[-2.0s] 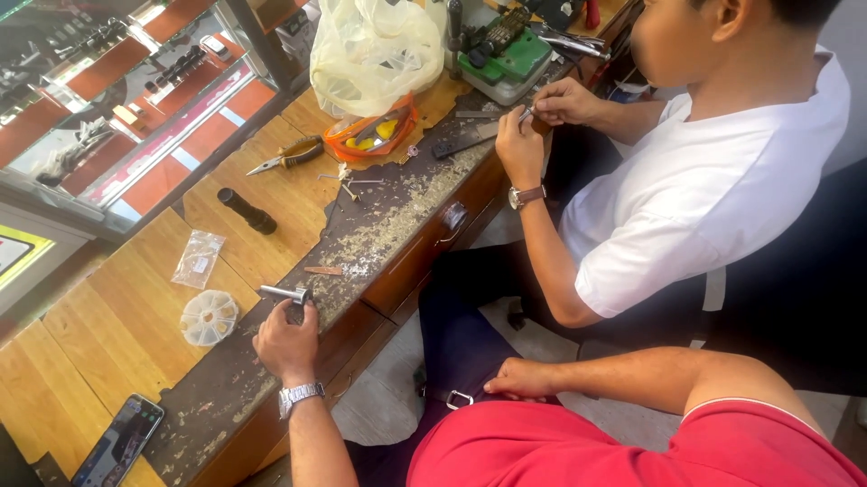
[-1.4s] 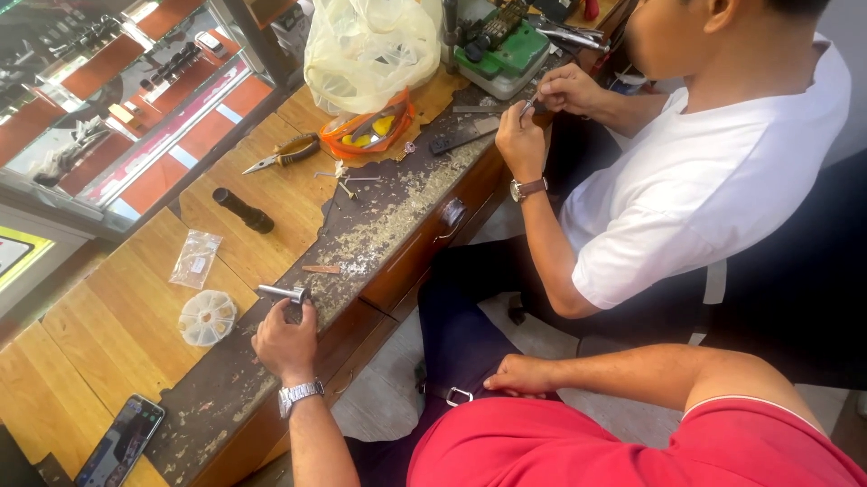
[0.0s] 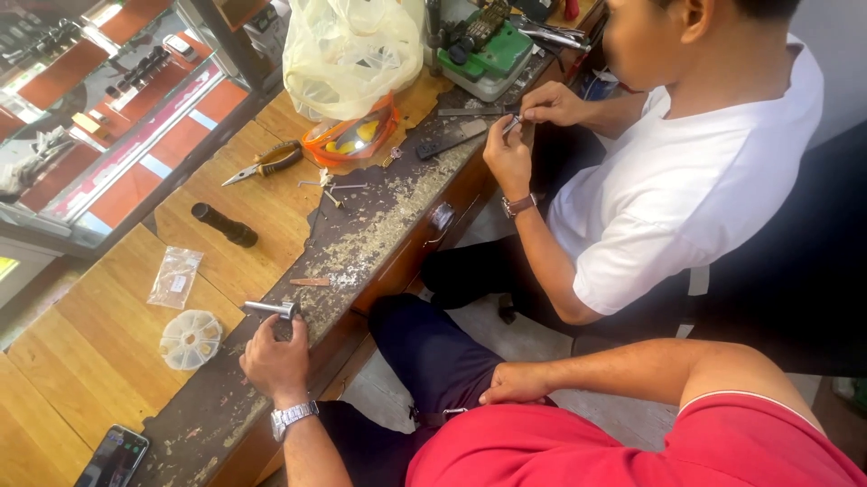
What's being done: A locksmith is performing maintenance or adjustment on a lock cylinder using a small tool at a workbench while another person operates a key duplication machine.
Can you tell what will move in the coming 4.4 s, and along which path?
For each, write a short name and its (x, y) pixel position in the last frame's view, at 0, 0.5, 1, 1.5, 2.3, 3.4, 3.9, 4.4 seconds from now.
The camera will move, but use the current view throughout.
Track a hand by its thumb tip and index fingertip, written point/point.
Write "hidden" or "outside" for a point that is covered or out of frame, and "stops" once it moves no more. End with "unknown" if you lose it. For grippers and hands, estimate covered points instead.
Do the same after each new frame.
right hand: (482, 401)/(517, 403) (481, 403)/(517, 403) (483, 386)/(516, 393) stops

